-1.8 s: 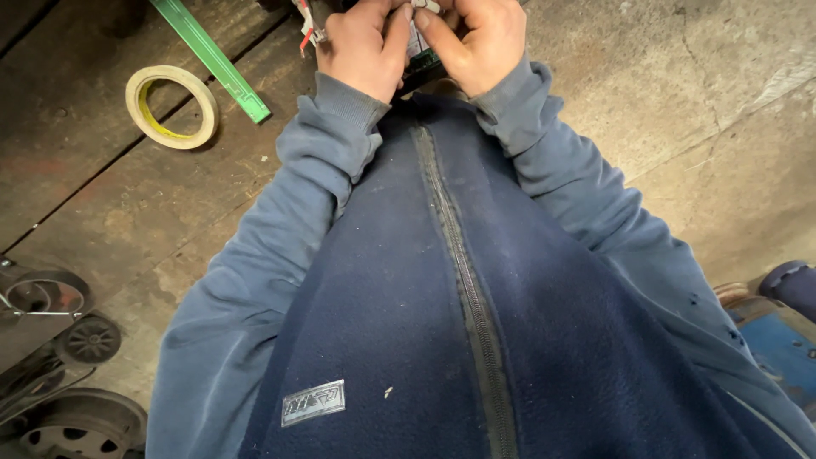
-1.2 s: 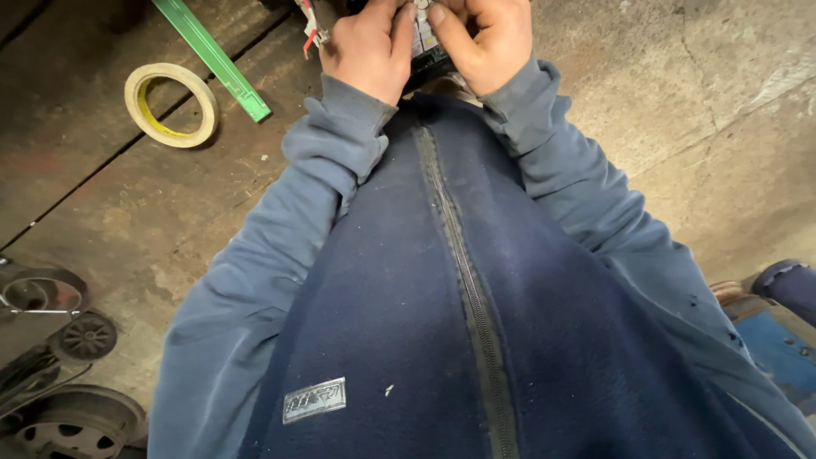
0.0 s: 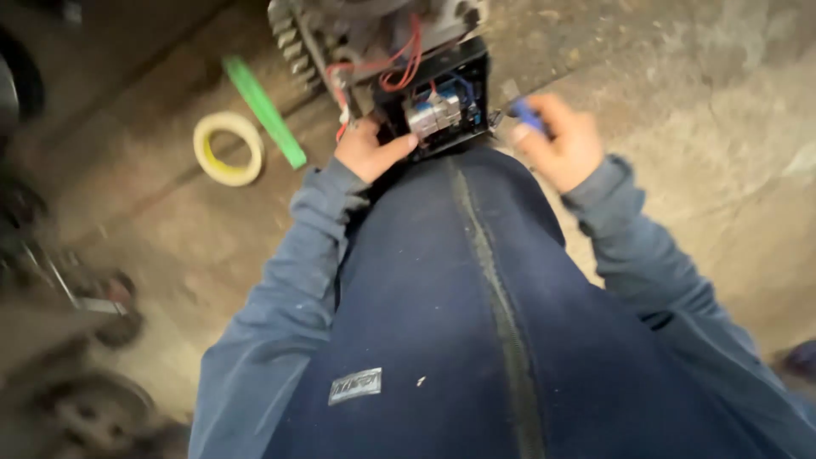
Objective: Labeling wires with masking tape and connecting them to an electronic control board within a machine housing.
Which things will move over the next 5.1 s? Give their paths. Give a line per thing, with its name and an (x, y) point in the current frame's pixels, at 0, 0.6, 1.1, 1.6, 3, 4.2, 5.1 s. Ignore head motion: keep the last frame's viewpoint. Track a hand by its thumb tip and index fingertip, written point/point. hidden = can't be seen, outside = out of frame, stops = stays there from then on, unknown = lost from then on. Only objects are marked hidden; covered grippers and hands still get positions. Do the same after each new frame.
black control box with circuit board: (436, 105) (479, 75) (476, 81) (478, 94) (470, 88) stops
blue-handled screwdriver: (528, 117) (517, 133) (514, 127) (519, 145) (506, 134) (494, 118) (495, 123)
left hand: (414, 137)/(399, 122) (454, 128)/(450, 107) (445, 118)/(444, 94) (441, 126)/(450, 96) (437, 123)/(447, 96) (438, 116)/(445, 83) (439, 112)/(446, 85)
right hand: (519, 130)/(523, 108) (507, 145)/(524, 124) (506, 137)/(526, 119) (506, 152)/(523, 128) (495, 137)/(507, 114) (492, 146)/(484, 115) (481, 130)/(499, 102)

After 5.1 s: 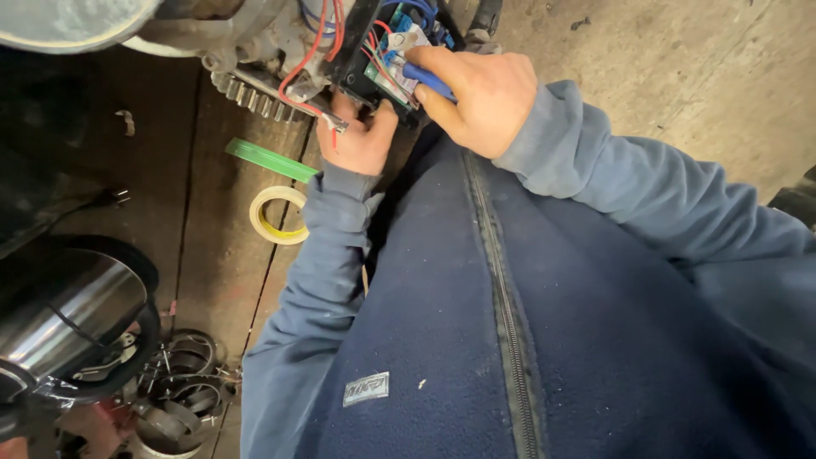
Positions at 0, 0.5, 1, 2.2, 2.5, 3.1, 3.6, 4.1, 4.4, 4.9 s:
blue-handled screwdriver: (425, 79) (415, 77) (405, 74) (414, 81) (409, 72) (438, 68) (462, 64) (475, 175) (452, 37) (428, 36)
left hand: (388, 103)/(374, 76) (388, 101)/(367, 79) (387, 102)/(368, 75) (387, 97)/(366, 83) (388, 99)/(365, 80) (386, 99)/(368, 81) (389, 102)/(369, 103) (390, 101)/(371, 104) (386, 102)/(372, 95) (385, 105)/(372, 110)
right hand: (418, 96)/(411, 58) (423, 94)/(402, 62) (413, 110)/(406, 89) (415, 89)/(403, 66) (430, 88)/(408, 80) (418, 86)/(398, 49) (460, 79)/(444, 36) (491, 212)/(439, 188) (430, 60)/(425, 39) (403, 54)/(417, 39)

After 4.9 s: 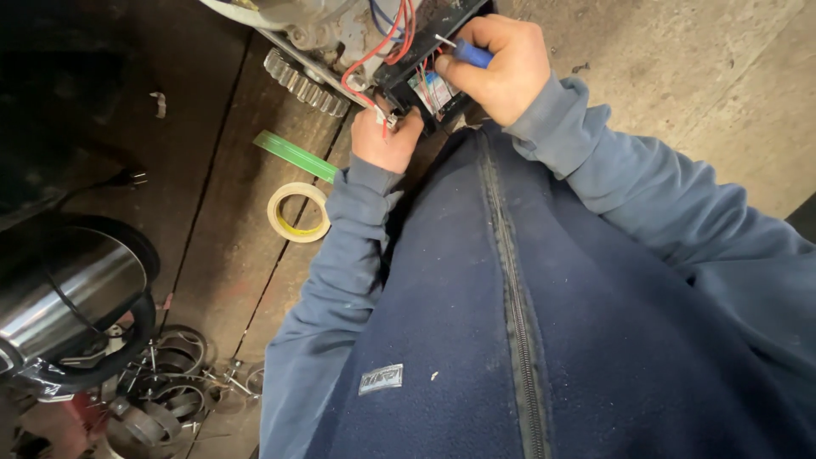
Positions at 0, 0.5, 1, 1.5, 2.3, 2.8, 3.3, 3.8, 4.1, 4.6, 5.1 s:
black control box with circuit board: (436, 71) (436, 73) (430, 76) (428, 77) (428, 76) (429, 77) (438, 102) (435, 111) stops
blue-handled screwdriver: (469, 52) (470, 60) (451, 73) (449, 74) (452, 72) (451, 74) (501, 125) (487, 118) (472, 112) (468, 113) (463, 114)
left hand: (416, 113)/(403, 116) (418, 112)/(401, 110) (415, 112)/(406, 108) (416, 113)/(405, 112) (417, 112)/(406, 102) (417, 111)/(406, 102) (413, 131)/(405, 108) (409, 134)/(404, 99) stops
right hand: (445, 67)/(458, 55) (445, 61)/(455, 44) (439, 86)/(440, 61) (435, 82)/(439, 66) (435, 75)/(449, 62) (440, 81)/(445, 62) (521, 137)/(515, 93) (482, 132)/(499, 101) (468, 124)/(482, 94) (461, 121)/(474, 91) (455, 123)/(466, 95)

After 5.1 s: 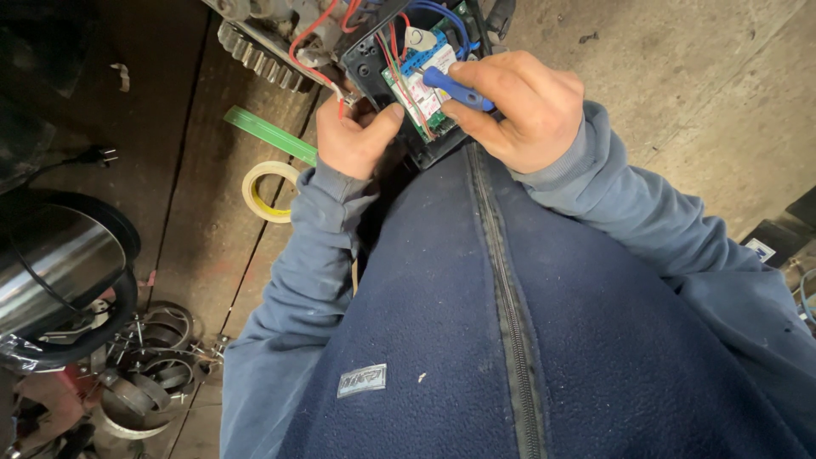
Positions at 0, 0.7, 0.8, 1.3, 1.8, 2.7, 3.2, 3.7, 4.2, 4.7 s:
black control box with circuit board: (422, 82) (415, 80) (415, 78) (419, 78) (421, 78) (426, 78) (434, 81) (433, 76) (430, 62) (450, 63)
blue-handled screwdriver: (455, 89) (444, 77) (436, 72) (435, 68) (432, 69) (435, 71) (464, 53) (488, 36) (490, 45) hidden
red wire with masking tape label: (420, 38) (420, 38) (420, 38) (420, 38) (420, 38) (420, 38) (437, 42) (455, 27) (442, 48) hidden
left hand: (398, 108)/(389, 72) (400, 108)/(390, 73) (400, 108)/(392, 75) (405, 108)/(396, 75) (405, 110)/(396, 76) (406, 110)/(401, 76) (410, 113)/(407, 82) (410, 110)/(400, 78) (405, 102)/(396, 71) (428, 106)/(419, 74)
right hand: (447, 100)/(459, 68) (449, 93)/(457, 60) (445, 94)/(450, 67) (458, 88)/(446, 62) (449, 99)/(436, 67) (476, 100)/(443, 93) (434, 64)/(440, 36) (442, 46)/(446, 34) (449, 61)/(454, 49) (446, 47)/(428, 6)

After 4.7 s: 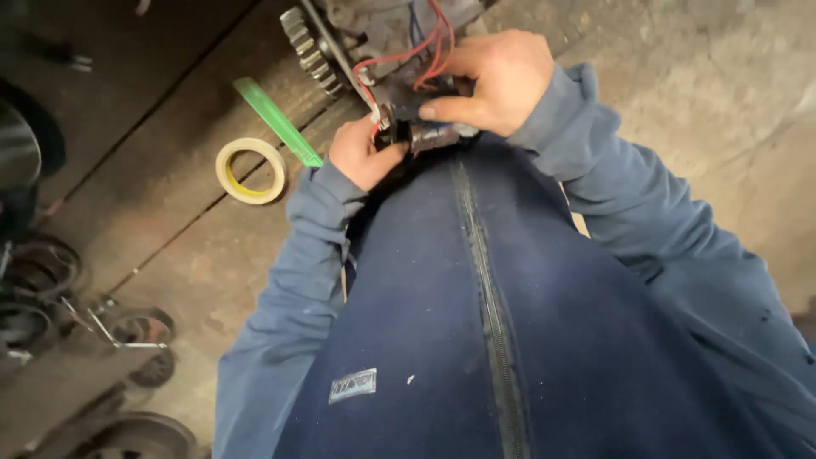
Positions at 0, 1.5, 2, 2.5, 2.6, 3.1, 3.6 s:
black control box with circuit board: (431, 125) (458, 122) (444, 125) stops
blue-handled screwdriver: hidden (567, 28) (494, 82) hidden hidden hidden hidden
red wire with masking tape label: hidden (440, 143) (429, 134) (427, 140) (426, 141) (424, 145) (432, 142)
red wire with masking tape label: (377, 117) (377, 117) (377, 117) (377, 117) (377, 117) (380, 127) (455, 136)
left hand: (401, 153)/(401, 123) (400, 158)/(417, 117) stops
right hand: (433, 115)/(428, 77) (535, 16)/(551, 20) (464, 79)/(447, 67) (434, 83)/(438, 61) (444, 87)/(437, 68) (429, 103)/(416, 89) (472, 50)/(465, 41)

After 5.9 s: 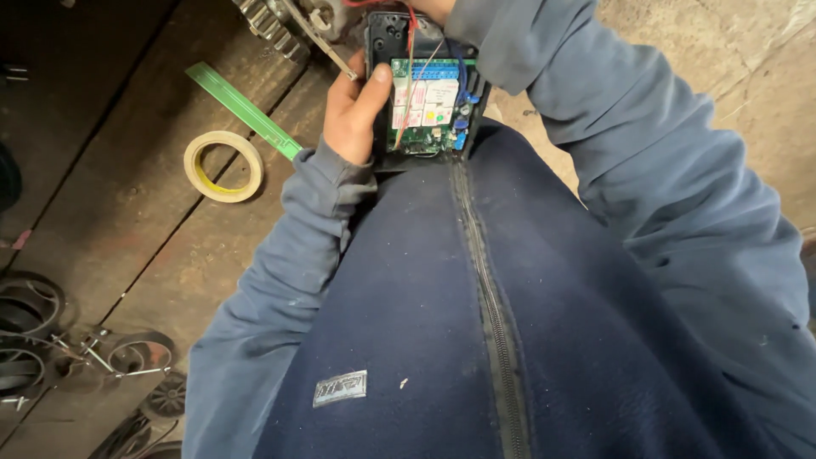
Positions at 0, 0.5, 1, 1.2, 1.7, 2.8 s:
left hand: (385, 70)/(397, 42) (408, 74)/(405, 53) (392, 66)/(401, 54) (396, 66)/(403, 53) (394, 67)/(402, 59) (406, 72)/(399, 49)

